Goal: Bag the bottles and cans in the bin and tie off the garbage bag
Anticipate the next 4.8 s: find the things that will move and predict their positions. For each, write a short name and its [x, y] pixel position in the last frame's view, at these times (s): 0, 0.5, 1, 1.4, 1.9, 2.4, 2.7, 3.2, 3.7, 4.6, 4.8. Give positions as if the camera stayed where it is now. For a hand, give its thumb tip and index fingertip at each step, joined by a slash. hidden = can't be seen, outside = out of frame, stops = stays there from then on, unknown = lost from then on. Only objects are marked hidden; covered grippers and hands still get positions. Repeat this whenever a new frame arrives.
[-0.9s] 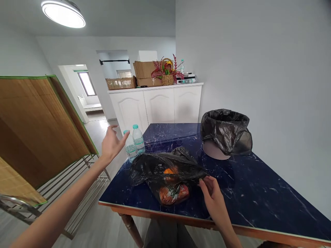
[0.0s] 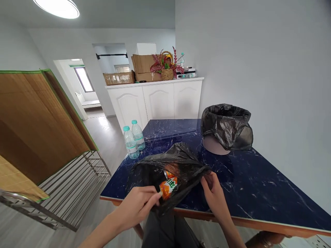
orange soda can: [169, 187] [170, 188] [118, 161] [116, 161] [122, 161] stops
orange soda can: [171, 170] [171, 170] [171, 170] [171, 170] [171, 170] [171, 170] [170, 174] [111, 175] [111, 172] [106, 172] [106, 172]
loose black plastic bag: [170, 176] [170, 175] [167, 178] [167, 178] [167, 180] [170, 179] [170, 178] [167, 180] [167, 181] [170, 183] [162, 181]
left hand: [160, 194]/[160, 208] [173, 200]/[167, 180] [114, 171]/[102, 157] [119, 160]/[109, 151] [127, 157]/[114, 145] [167, 186]/[164, 176] [171, 181]/[168, 176] [114, 175]/[102, 159] [119, 167]/[105, 153] [135, 170]/[150, 155] [134, 152]/[145, 142]
right hand: [201, 175]/[201, 171] [201, 176]/[201, 173] [201, 176]/[201, 172] [201, 176]/[201, 173] [201, 176]/[201, 172] [201, 176]/[201, 172] [201, 176]/[200, 172] [201, 176]/[200, 172] [202, 176]/[201, 172] [198, 201]/[220, 174] [200, 176]/[208, 160]

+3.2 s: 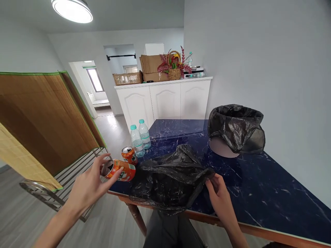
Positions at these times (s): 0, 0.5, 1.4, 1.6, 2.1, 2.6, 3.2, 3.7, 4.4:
loose black plastic bag: [172, 179] [172, 180] [175, 182] [166, 179] [174, 171] [184, 183] [189, 181] [184, 172] [206, 188]
left hand: [121, 171]/[111, 155] [125, 163]/[113, 149] [140, 167]/[155, 153] [140, 150]/[151, 140] [118, 157]/[126, 146] [164, 225]/[169, 203] [173, 170]/[170, 164] [160, 189]/[163, 177] [152, 191]/[151, 189]
right hand: [207, 178]/[206, 173] [208, 177]/[206, 173] [202, 202]/[226, 177] [205, 177]/[214, 161] [247, 178]/[231, 163] [240, 166]/[231, 159] [178, 198]/[177, 175] [199, 210]/[194, 183] [262, 182]/[254, 183]

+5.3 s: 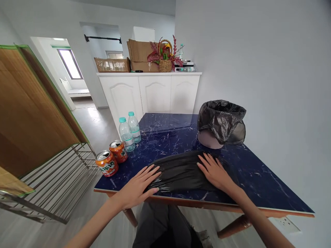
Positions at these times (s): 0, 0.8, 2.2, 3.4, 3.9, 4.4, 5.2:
loose black plastic bag: [184, 172] [201, 173] [201, 171] [243, 163] [253, 166] stops
left hand: [156, 193]/[163, 173] [189, 194]/[194, 176] [185, 178]/[191, 166] [164, 172]/[166, 165] [163, 171]/[165, 165] [159, 168]/[162, 165] [158, 163]/[158, 166]
right hand: [198, 165]/[199, 157] [200, 162]/[206, 155] [206, 174]/[201, 166] [219, 166]/[222, 156] [193, 177]/[190, 167] [194, 180]/[191, 169] [192, 182]/[189, 171]

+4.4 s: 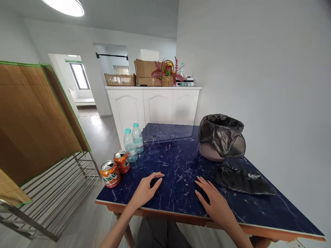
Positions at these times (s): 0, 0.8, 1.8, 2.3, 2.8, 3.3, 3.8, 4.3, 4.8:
small mauve waste bin: [218, 140] [218, 140] [218, 140] [218, 140] [219, 139] [195, 151] [186, 157] stops
black bin liner: [221, 135] [221, 135] [221, 135] [221, 135] [222, 133] [197, 142] [187, 152] [190, 154] [190, 154]
left hand: [162, 179]/[165, 176] [161, 174]/[162, 177] [162, 174]/[162, 178] [162, 174]/[162, 178] [162, 175]/[162, 179] [160, 174]/[160, 176] [188, 199]/[195, 188] [162, 197]/[161, 203] [135, 128]/[129, 121]
right hand: [197, 193]/[194, 182] [195, 195]/[192, 183] [196, 195]/[192, 185] [230, 146]/[227, 135] [224, 128]/[223, 128] [206, 141]/[204, 140] [199, 152]/[196, 151] [219, 164]/[219, 158] [216, 188]/[218, 201]

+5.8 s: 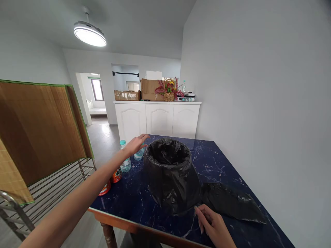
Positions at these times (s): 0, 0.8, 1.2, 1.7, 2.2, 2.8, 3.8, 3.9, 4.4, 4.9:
clear water bottle with teal cap: [139, 151] [157, 144] [163, 156] [155, 161] [155, 161] hidden hidden hidden hidden hidden
clear water bottle with teal cap: [125, 158] [125, 158] [125, 158] [125, 158] [126, 158] [159, 141] hidden hidden hidden hidden
left hand: [146, 145]/[150, 140] [168, 131]/[167, 125] [170, 154]/[171, 152] [150, 132]/[150, 132] [134, 144]/[130, 141] [151, 132]/[155, 124] [156, 132]/[161, 141] [154, 130]/[160, 138] [157, 166]/[156, 134] [154, 181]/[147, 145]
right hand: [196, 209]/[196, 220] [195, 209]/[196, 220] [195, 208]/[197, 219] [195, 209]/[197, 220] [195, 210]/[197, 220] [195, 210]/[195, 219] [198, 207]/[198, 217] [207, 200]/[203, 207] [170, 147]/[166, 140] [188, 154]/[179, 154]

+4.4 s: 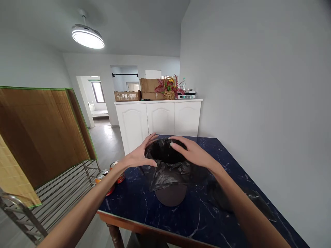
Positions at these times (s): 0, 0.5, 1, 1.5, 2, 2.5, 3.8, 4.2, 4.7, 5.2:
orange soda can: [119, 175] [119, 175] [119, 174] [134, 128] [167, 158] stops
orange soda can: [104, 182] [104, 182] [104, 182] [104, 182] [104, 182] [109, 182] [181, 162] stops
left hand: [159, 166]/[158, 133] [157, 181]/[149, 145] [122, 170]/[121, 163] [135, 135]/[122, 113] [144, 148]/[137, 136] [116, 177]/[112, 169] [136, 172]/[135, 168] [136, 188]/[136, 179] stops
right hand: [172, 145]/[167, 139] [190, 152]/[182, 152] [212, 195]/[209, 193] [205, 206]/[200, 206] stops

